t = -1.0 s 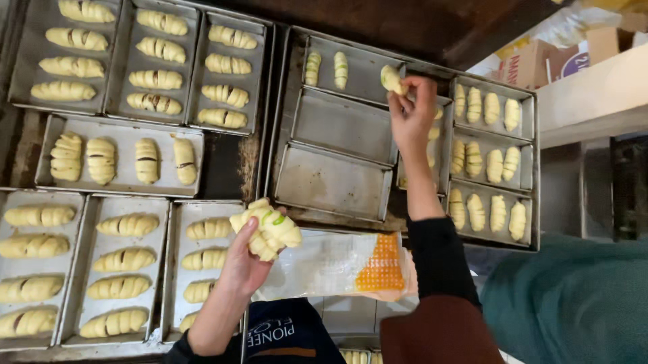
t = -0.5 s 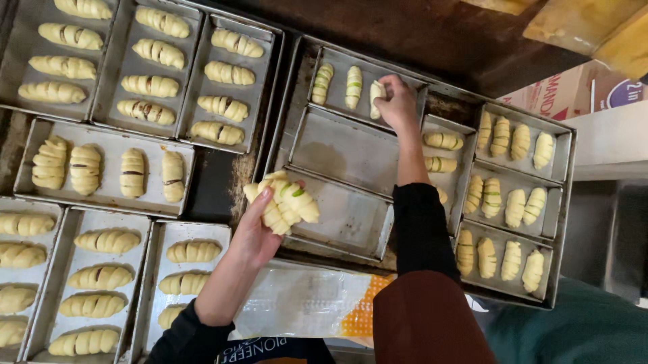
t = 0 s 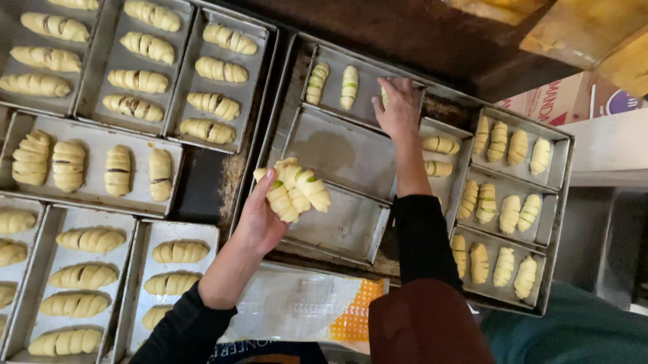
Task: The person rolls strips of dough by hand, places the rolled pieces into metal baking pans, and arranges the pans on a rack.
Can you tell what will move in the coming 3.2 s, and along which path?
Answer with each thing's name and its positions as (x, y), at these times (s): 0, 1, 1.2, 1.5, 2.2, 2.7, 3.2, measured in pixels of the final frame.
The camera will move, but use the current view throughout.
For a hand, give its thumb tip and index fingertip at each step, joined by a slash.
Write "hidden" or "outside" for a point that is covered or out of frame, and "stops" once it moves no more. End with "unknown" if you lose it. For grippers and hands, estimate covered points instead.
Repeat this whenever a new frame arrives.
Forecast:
green-striped dough roll: (386, 96) (373, 100) stops
green-striped dough roll: hidden (335, 163) (327, 176) (346, 159) (398, 111) (385, 113) (385, 113)
green-striped dough roll: (309, 187) (324, 169) (313, 175) (282, 177) (301, 175) (307, 139) (286, 146)
green-striped dough roll: (278, 198) (306, 180) (295, 186) (267, 189) (283, 189) (249, 186) (327, 170)
left hand: (270, 173)/(296, 168) (301, 159)/(322, 155) (290, 162)/(311, 160) (254, 169)/(280, 163) (278, 172)/(298, 159) (241, 174)/(256, 145) (226, 167)/(264, 153)
right hand: (384, 105)/(382, 86) (375, 158)/(371, 126) (332, 188)/(320, 149) (357, 170)/(348, 156) (393, 129)/(385, 100) (304, 151)/(327, 118) (320, 185)/(335, 154)

